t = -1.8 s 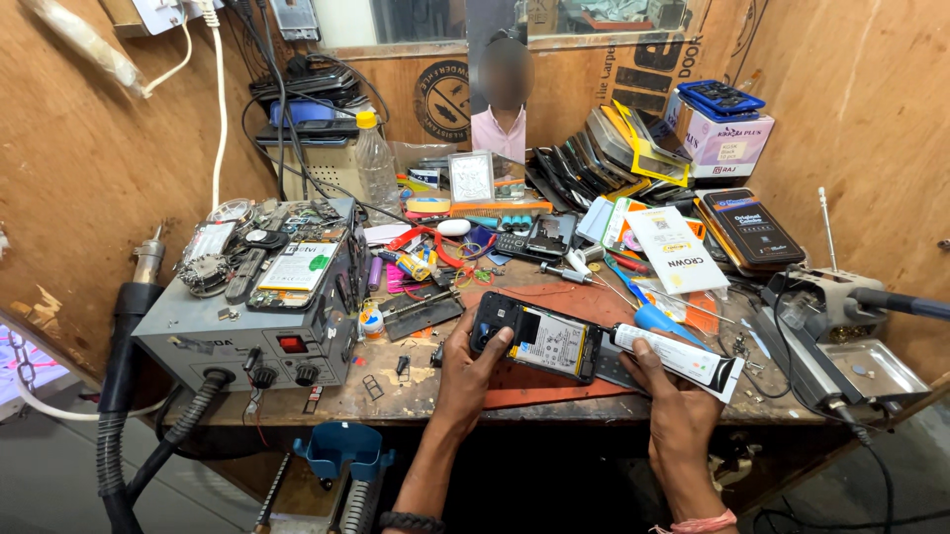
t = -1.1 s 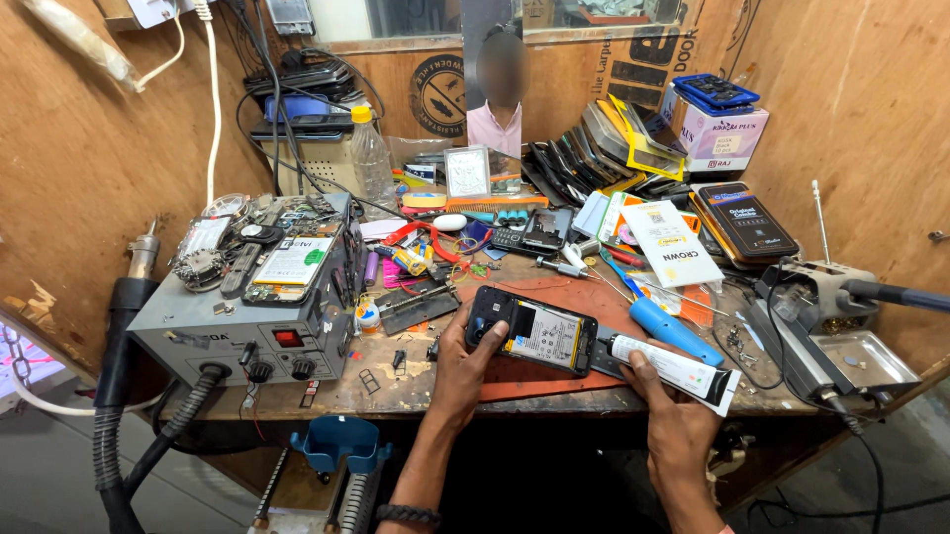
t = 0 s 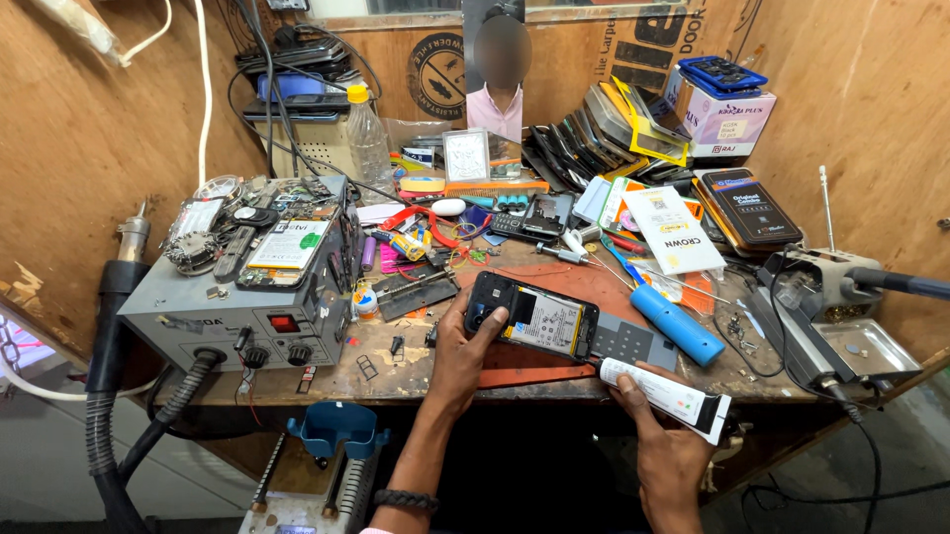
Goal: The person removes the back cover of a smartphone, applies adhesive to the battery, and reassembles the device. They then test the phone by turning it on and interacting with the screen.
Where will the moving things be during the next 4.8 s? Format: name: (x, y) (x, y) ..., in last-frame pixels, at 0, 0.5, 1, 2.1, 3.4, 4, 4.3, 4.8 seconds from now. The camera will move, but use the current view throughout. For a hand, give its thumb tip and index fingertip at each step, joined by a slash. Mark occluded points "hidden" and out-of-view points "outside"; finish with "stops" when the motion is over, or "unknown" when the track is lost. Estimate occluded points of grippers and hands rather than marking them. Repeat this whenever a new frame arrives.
white adhesive tube: (662, 396) (649, 394) (630, 389) (628, 385) (585, 364) (568, 357) (554, 352) (535, 344)
left hand: (505, 310)/(503, 285) (503, 310)/(501, 286) (501, 310)/(498, 284) (501, 309)/(498, 284) (457, 295)/(491, 287) (441, 294)/(488, 284) (436, 294)/(497, 292) (430, 295)/(491, 289)
right hand: (624, 384)/(636, 367) (611, 383)/(622, 363) (593, 379)/(604, 359) (590, 376)/(603, 356) (548, 358)/(557, 338) (530, 352)/(542, 331) (516, 348)/(528, 328) (500, 343)/(511, 320)

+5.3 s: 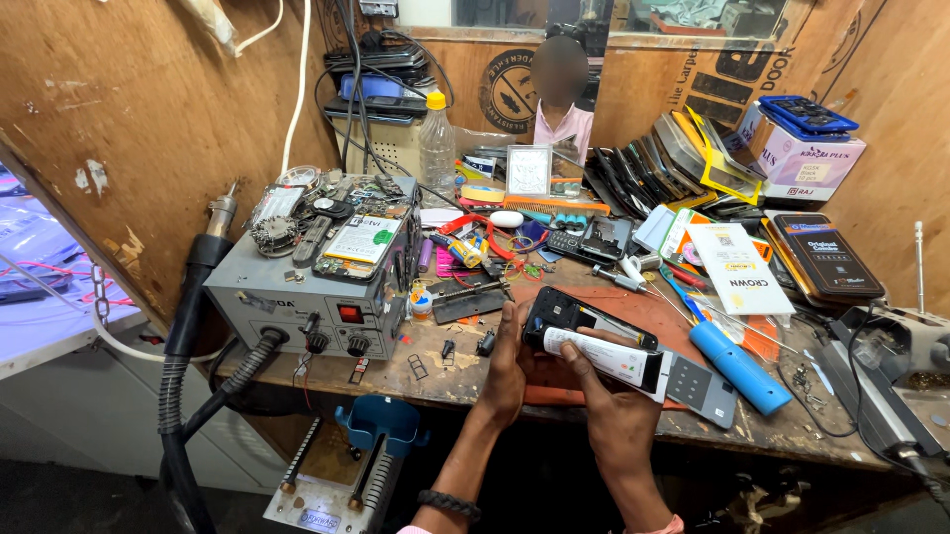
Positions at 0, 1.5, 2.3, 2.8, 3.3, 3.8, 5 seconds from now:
black smartphone with exposed battery: (589, 328) (583, 336) (586, 338) (584, 340) (587, 341) (587, 342) (595, 379)
white adhesive tube: (604, 357) (634, 318) (634, 336) (639, 341) (638, 342) (683, 359) (789, 484)
left hand: (502, 307)/(559, 300) (511, 307)/(562, 299) (511, 305)/(562, 301) (510, 306)/(559, 299) (511, 306)/(560, 300) (560, 335)/(559, 301) (601, 400)/(589, 321)
right hand: (568, 352)/(580, 331) (596, 308)/(611, 290) (595, 328)/(612, 309) (599, 333)/(618, 312) (600, 336)/(618, 315) (657, 345)/(669, 332) (772, 460)/(759, 446)

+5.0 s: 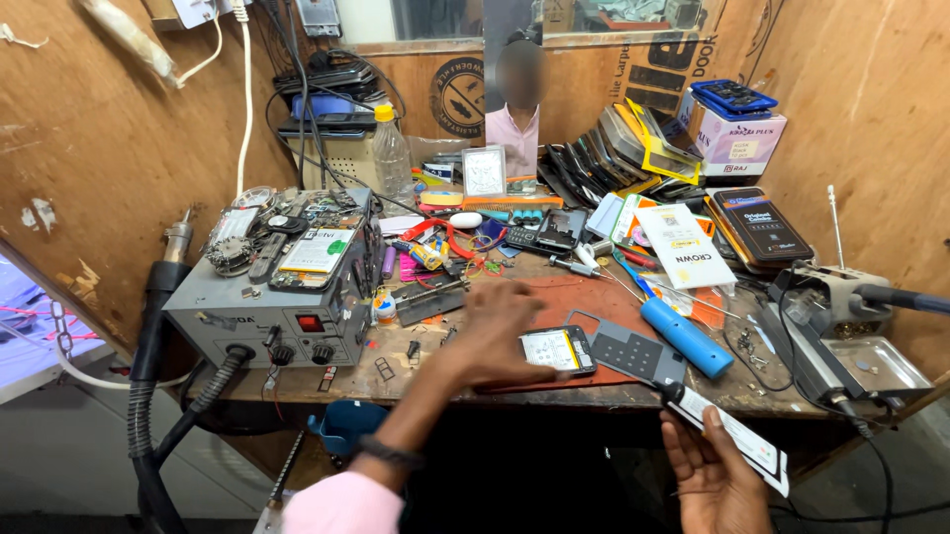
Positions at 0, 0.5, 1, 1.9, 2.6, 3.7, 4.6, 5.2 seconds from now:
white adhesive tube: (727, 436) (726, 443) (706, 433) (658, 366) (658, 346) (639, 348) (536, 350) (561, 339)
grey phone back cover: (626, 349) (637, 356) (621, 302) (488, 347) (456, 344) (484, 287) stops
left hand: (553, 379)/(538, 306) (615, 373)/(615, 323) (608, 304)/(614, 274) (450, 333)/(455, 325) (454, 350)/(438, 329) (470, 298)/(468, 281) (477, 303)/(476, 292) (479, 304)/(479, 294)
right hand: (710, 415)/(701, 405) (710, 426)/(699, 418) (689, 416)/(683, 404) (634, 357)/(634, 336) (633, 340)/(641, 321) (610, 344)/(621, 323) (501, 356)/(506, 339) (526, 341)/(530, 329)

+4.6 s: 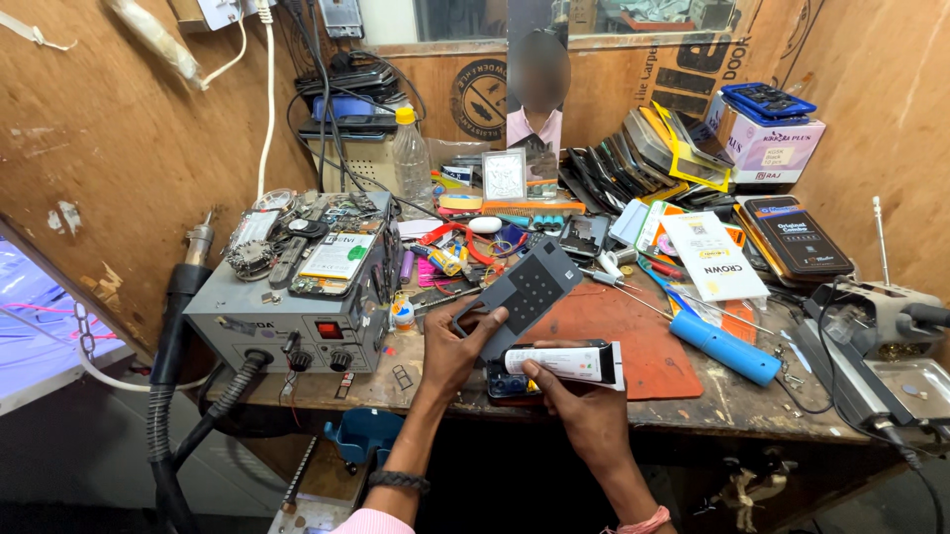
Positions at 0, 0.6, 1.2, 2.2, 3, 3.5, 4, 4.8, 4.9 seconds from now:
white adhesive tube: (564, 363) (591, 353) (612, 344) (671, 322) (674, 306) (663, 294) (637, 301) (572, 327) (569, 327)
grey phone back cover: (518, 300) (521, 301) (523, 304) (527, 309) (532, 318) (534, 322) stops
left hand: (503, 312)/(502, 300) (505, 314)/(505, 303) (508, 316)/(509, 310) (513, 319)/(514, 314) (516, 325)/(517, 321) (517, 329)/(521, 322) (517, 329)/(519, 327) (521, 339)/(517, 327) (519, 341)/(516, 327)
right hand: (528, 368)/(534, 351) (554, 353)/(559, 341) (575, 341)/(585, 327) (633, 314)/(646, 311) (633, 295)/(644, 289) (621, 287)/(632, 279) (596, 295)/(607, 279) (531, 324)/(542, 306) (527, 323)/(539, 306)

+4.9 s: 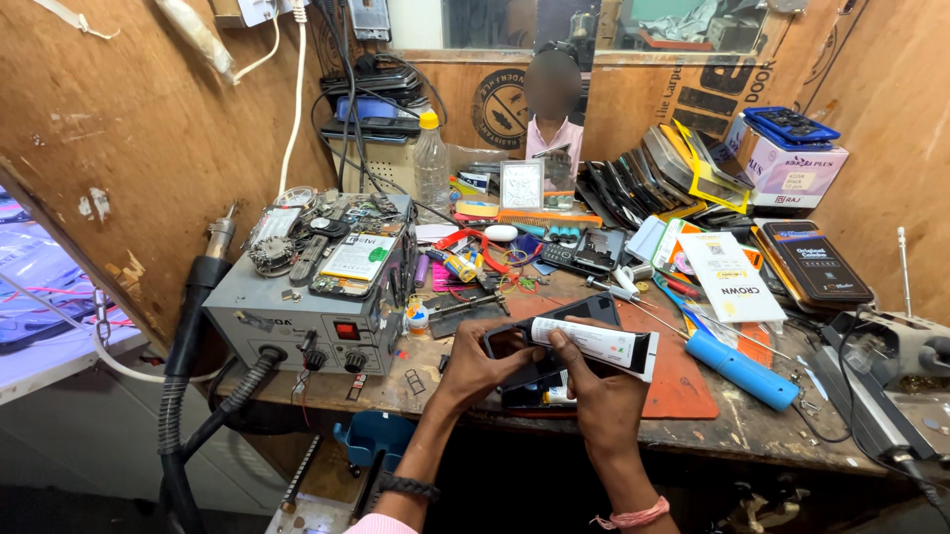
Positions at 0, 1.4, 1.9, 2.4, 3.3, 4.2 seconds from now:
white adhesive tube: (595, 344) (605, 358) (744, 387) (734, 391) (713, 382) (708, 384)
grey phone back cover: (551, 338) (554, 340) (586, 296) (599, 334) stops
left hand: (541, 354)/(538, 340) (541, 358)/(536, 344) (571, 305)/(564, 286) (559, 278)/(550, 255) (579, 357)/(572, 338) (637, 377)/(636, 364)
right hand: (553, 338)/(565, 321) (574, 351)/(575, 351) (729, 371)/(727, 374) (732, 376)/(718, 369) (708, 369)/(687, 353) (705, 373)/(679, 369)

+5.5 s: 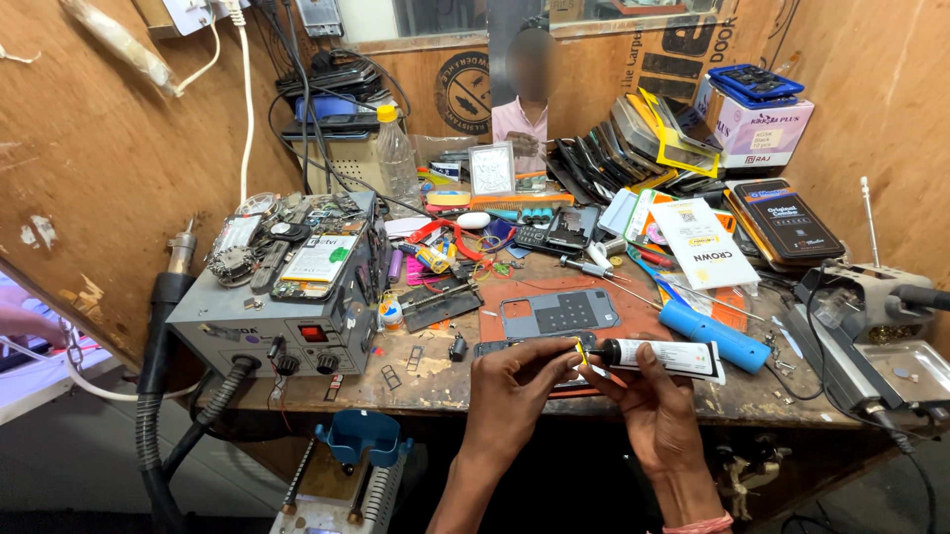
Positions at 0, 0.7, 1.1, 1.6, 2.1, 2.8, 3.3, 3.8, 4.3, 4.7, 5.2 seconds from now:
white adhesive tube: (665, 356) (666, 356) (667, 357) (668, 358) (656, 357) (652, 357) (653, 354) (654, 350) (598, 329) (599, 348) (597, 354)
left hand: (571, 359)/(573, 341) (577, 361)/(577, 340) (577, 361)/(577, 340) (579, 363)/(579, 343) (580, 369)/(582, 351) (585, 349)/(572, 338) (583, 344)/(580, 358) (582, 344)/(584, 359) (532, 317)/(534, 316) (540, 319)/(537, 332) (533, 331)/(530, 341)
right hand: (645, 350)/(628, 346) (650, 347)/(633, 347) (650, 348)/(633, 346) (650, 350)/(633, 347) (628, 354)/(617, 350) (628, 355)/(620, 346) (630, 347)/(617, 343) (631, 343)/(621, 339) (639, 322)/(625, 317) (603, 331)/(595, 345) (604, 341)/(592, 342)

